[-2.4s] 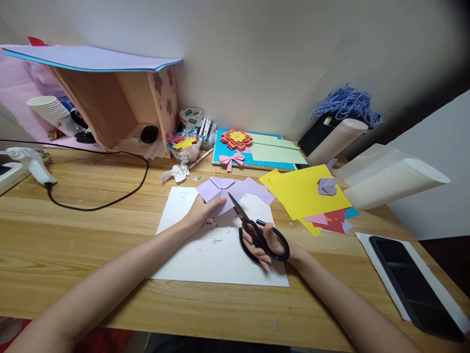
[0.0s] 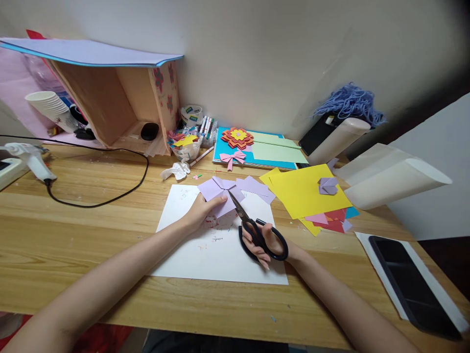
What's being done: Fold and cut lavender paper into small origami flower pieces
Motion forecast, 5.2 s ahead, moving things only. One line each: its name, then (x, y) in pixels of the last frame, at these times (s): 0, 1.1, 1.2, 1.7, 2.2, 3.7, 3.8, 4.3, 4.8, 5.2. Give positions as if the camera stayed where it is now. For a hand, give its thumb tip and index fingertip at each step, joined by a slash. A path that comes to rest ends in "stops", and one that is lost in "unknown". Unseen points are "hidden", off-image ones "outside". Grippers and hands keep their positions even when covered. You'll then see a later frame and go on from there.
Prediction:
black-handled scissors: (253, 227) (260, 224) (270, 210) (266, 212) (282, 207) (272, 205) (275, 204) (259, 222) stops
folded lavender origami paper: (221, 191) (223, 193) (224, 199) (233, 237) (247, 199) (229, 199) (222, 193) (215, 188) stops
left hand: (227, 196)/(228, 188) (222, 191)/(225, 191) (222, 196)/(226, 195) (235, 232)/(239, 234) (239, 214)/(242, 204) (232, 204)/(225, 222) (225, 197)/(222, 214) (219, 193)/(220, 210) (220, 193)/(221, 210) (223, 196)/(223, 213)
right hand: (267, 224)/(249, 240) (285, 215)/(257, 235) (289, 205)/(264, 220) (244, 229)/(254, 219) (257, 206)/(269, 207) (263, 200)/(258, 211) (268, 204)/(263, 209) (249, 238)/(264, 227) (247, 236)/(264, 227) (246, 234)/(263, 226)

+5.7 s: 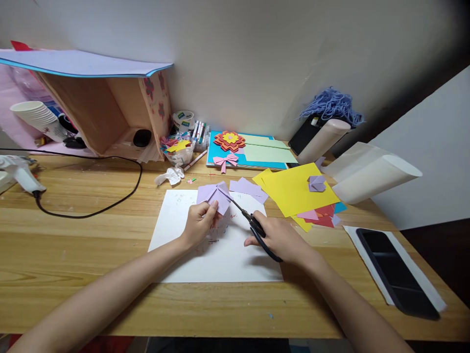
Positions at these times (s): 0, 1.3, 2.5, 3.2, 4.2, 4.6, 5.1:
left hand: (217, 203)/(220, 220) (226, 202)/(224, 226) (229, 205)/(229, 228) stops

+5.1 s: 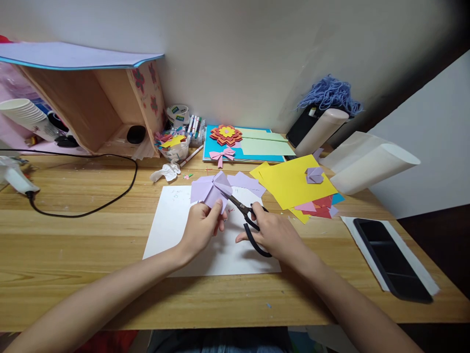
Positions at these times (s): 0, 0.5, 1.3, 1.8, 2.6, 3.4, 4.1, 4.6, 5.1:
black-handled scissors: (248, 217) (248, 217) (248, 217) (248, 217) (249, 225) stops
left hand: (223, 201)/(227, 222) (222, 201)/(226, 222) (223, 202)/(226, 224) (223, 203)/(226, 225) (220, 205)/(213, 225) (219, 207)/(215, 226) (218, 206)/(213, 224) stops
right hand: (236, 229)/(252, 220) (236, 227)/(253, 220) (236, 230)/(252, 220) (236, 230)/(252, 222) (250, 234)/(247, 239) (255, 230)/(246, 240) (253, 232)/(249, 238) (251, 231)/(248, 238) (245, 232)/(248, 237)

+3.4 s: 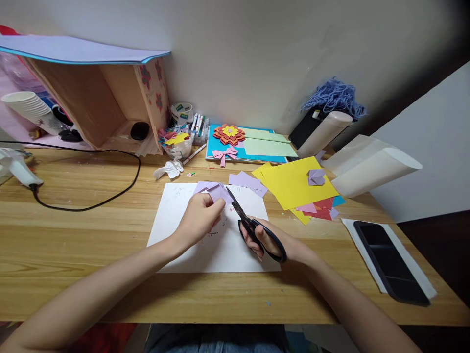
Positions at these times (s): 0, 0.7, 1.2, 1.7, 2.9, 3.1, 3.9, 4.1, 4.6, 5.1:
black-handled scissors: (251, 225) (252, 225) (252, 225) (252, 225) (252, 224) (252, 224) (274, 197) (268, 203) (275, 202) (279, 196)
folded lavender origami paper: (213, 191) (213, 192) (213, 192) (213, 193) (214, 194) (215, 193) (234, 217) (234, 229) (242, 195) (238, 208)
left hand: (222, 205)/(218, 223) (221, 204)/(216, 221) (221, 204)/(215, 219) (220, 203)/(215, 220) (223, 207)/(218, 223) (223, 203)/(219, 222) (229, 216)/(235, 215) (230, 230)/(237, 231) (237, 206)/(238, 195) (231, 206)/(236, 196)
right hand: (258, 228)/(248, 238) (256, 230)/(250, 237) (254, 230)/(250, 236) (247, 230)/(249, 235) (252, 228)/(251, 235) (250, 227)/(250, 234) (258, 196)/(257, 206) (248, 216)/(255, 211) (250, 204)/(262, 201) (253, 203)/(258, 201)

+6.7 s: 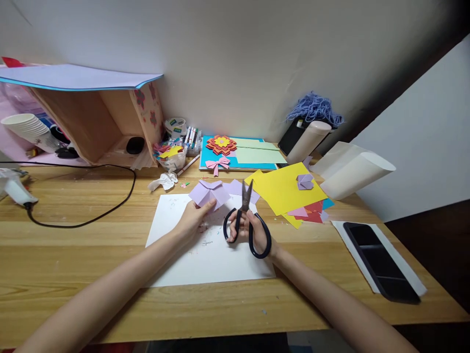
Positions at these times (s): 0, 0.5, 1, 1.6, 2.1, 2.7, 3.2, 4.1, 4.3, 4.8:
black-handled scissors: (245, 219) (237, 233) stops
left hand: (216, 199)/(217, 193) (209, 194)/(210, 189) (208, 194)/(209, 190) (213, 197)/(213, 188) (213, 198)/(213, 188) (213, 198)/(213, 188) (212, 198)/(213, 190) (213, 199)/(214, 191) stops
right hand: (247, 208)/(231, 222) (250, 219)/(229, 248) (247, 219)/(228, 248) (245, 219)/(230, 246) (245, 219)/(232, 244) (244, 221)/(232, 243) stops

